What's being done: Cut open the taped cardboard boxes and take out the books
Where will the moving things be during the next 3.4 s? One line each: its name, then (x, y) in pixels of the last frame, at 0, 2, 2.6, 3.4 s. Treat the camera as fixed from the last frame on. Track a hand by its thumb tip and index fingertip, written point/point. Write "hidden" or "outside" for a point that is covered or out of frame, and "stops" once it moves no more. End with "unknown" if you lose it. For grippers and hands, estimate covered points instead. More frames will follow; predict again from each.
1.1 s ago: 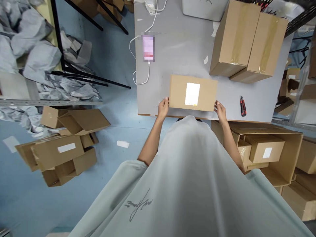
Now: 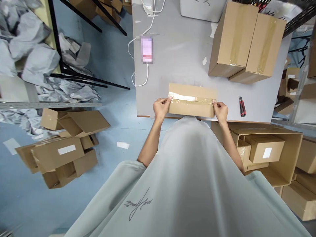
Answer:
small cardboard box with white label: (192, 101) (196, 99) (191, 92) (188, 93)
left hand: (171, 97)/(170, 100) (178, 91)/(175, 89) (169, 94)/(170, 97) (168, 107)/(171, 109)
right hand: (214, 99)/(213, 104) (213, 96)/(208, 93) (206, 109)/(206, 98) (203, 88)/(209, 77)

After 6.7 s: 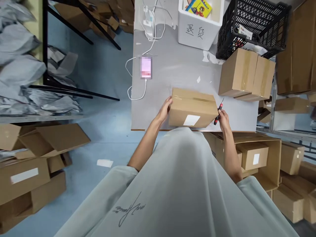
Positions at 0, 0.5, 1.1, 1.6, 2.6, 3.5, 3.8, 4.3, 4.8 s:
small cardboard box with white label: (193, 109) (190, 111) (187, 110) (187, 110) (189, 110) (197, 111) (202, 114) (199, 114) (197, 114)
red and black utility knife: (218, 113) (215, 108) (180, 112) (176, 111) (225, 111) (223, 110) (220, 110) (213, 113) (202, 119)
right hand: (218, 109)/(216, 111) (209, 112)/(213, 107) (187, 114)/(181, 109) (181, 114)/(175, 110) (229, 115)/(225, 110) (219, 111)/(216, 110) (218, 112)/(217, 102) (213, 115)/(211, 105) (198, 124)/(201, 116)

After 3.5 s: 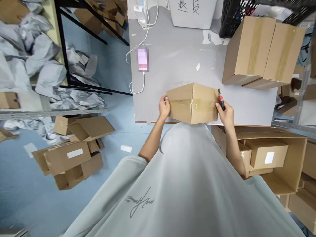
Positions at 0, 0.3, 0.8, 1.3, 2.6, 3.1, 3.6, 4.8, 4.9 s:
small cardboard box with white label: (192, 103) (197, 106) (190, 107) (185, 107) (185, 109) (187, 108) (187, 101) stops
red and black utility knife: (221, 101) (214, 101) (206, 105) (189, 112) (172, 121) (199, 120) (216, 106) (210, 108) (209, 106)
left hand: (167, 96)/(168, 95) (180, 105)/(179, 97) (176, 110)/(173, 90) (166, 100)/(170, 90) (172, 102)/(174, 95) (170, 99)/(172, 92) (169, 88)/(170, 82) (208, 88)/(211, 84) (208, 89)/(211, 84)
right hand: (215, 103)/(214, 101) (211, 103)/(211, 92) (205, 107)/(204, 96) (184, 118)/(189, 108) (172, 137)/(173, 121) (194, 127)/(203, 115) (211, 109)/(213, 106) (210, 117)/(212, 105) (209, 118)/(211, 104)

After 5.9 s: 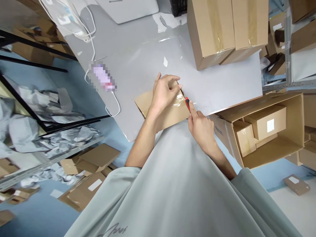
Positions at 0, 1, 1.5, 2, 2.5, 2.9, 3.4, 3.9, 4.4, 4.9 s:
small cardboard box with white label: (163, 107) (159, 108) (164, 103) (169, 103) (163, 106) (163, 105) (165, 103) (170, 101) (167, 106) (184, 99)
red and black utility knife: (187, 103) (196, 94) (192, 87) (196, 83) (163, 109) (162, 109) (160, 108) (211, 87) (197, 93) (202, 88)
left hand: (181, 83)/(180, 80) (141, 110)/(124, 102) (130, 113)/(139, 111) (145, 112)/(144, 103) (157, 118)/(152, 104) (159, 118)/(152, 104) (156, 118)/(150, 103) (155, 117)/(150, 103) (146, 120)/(141, 112) (167, 112)/(167, 105)
right hand: (192, 116)/(189, 99) (191, 97)/(196, 99) (186, 98)/(195, 99) (191, 92)/(197, 93) (164, 113)/(161, 103) (163, 112)/(161, 104) (164, 108)/(163, 104) (216, 88)/(216, 84) (193, 93)/(195, 96) (200, 95)/(204, 87)

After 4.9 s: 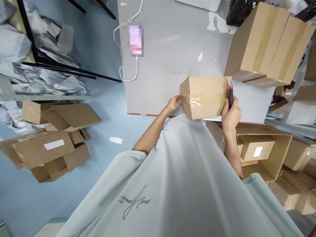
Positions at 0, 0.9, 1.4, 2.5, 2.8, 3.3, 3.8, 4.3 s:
small cardboard box with white label: (206, 97) (197, 97) (195, 98) (199, 99) (199, 99) (196, 97) (199, 97) (194, 99)
red and black utility knife: (231, 95) (183, 109) (174, 108) (182, 123) (234, 103) (229, 102) (229, 106) (226, 100)
left hand: (182, 103)/(184, 96) (181, 90)/(182, 81) (182, 90)/(182, 82) (184, 89)/(183, 80) (181, 87)/(180, 79) (221, 86)/(220, 77) (222, 85)/(223, 80) (225, 88)/(222, 82)
right hand: (229, 100)/(231, 96) (187, 117)/(192, 102) (180, 120)/(186, 103) (190, 138)/(188, 123) (225, 108)/(233, 103) (219, 108)/(221, 104) (223, 113)/(223, 104) (217, 113)/(224, 102)

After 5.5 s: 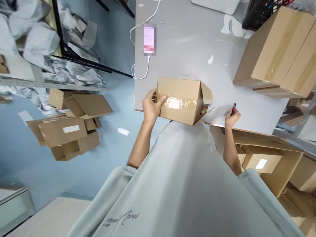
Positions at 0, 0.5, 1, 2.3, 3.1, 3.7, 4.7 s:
small cardboard box with white label: (182, 101) (184, 97) (203, 100) (204, 98) (204, 98) (199, 98) hidden
red and black utility knife: (233, 110) (232, 119) (232, 119) (232, 119) (232, 119) (232, 119) hidden
magenta book: hidden hidden hidden (215, 110) (212, 107) (239, 107) (205, 102)
left hand: (168, 95)/(160, 89) (155, 87)/(156, 92) (176, 85)/(177, 90) (194, 121)/(194, 118) (201, 106)/(209, 83) (200, 100)/(208, 85) (182, 97)/(184, 93)
right hand: (229, 110)/(231, 108) (212, 103)/(212, 101) (224, 108)/(229, 104) (235, 79)/(235, 78) (214, 107)/(216, 108) (259, 121)/(255, 116) (227, 116)/(224, 112)

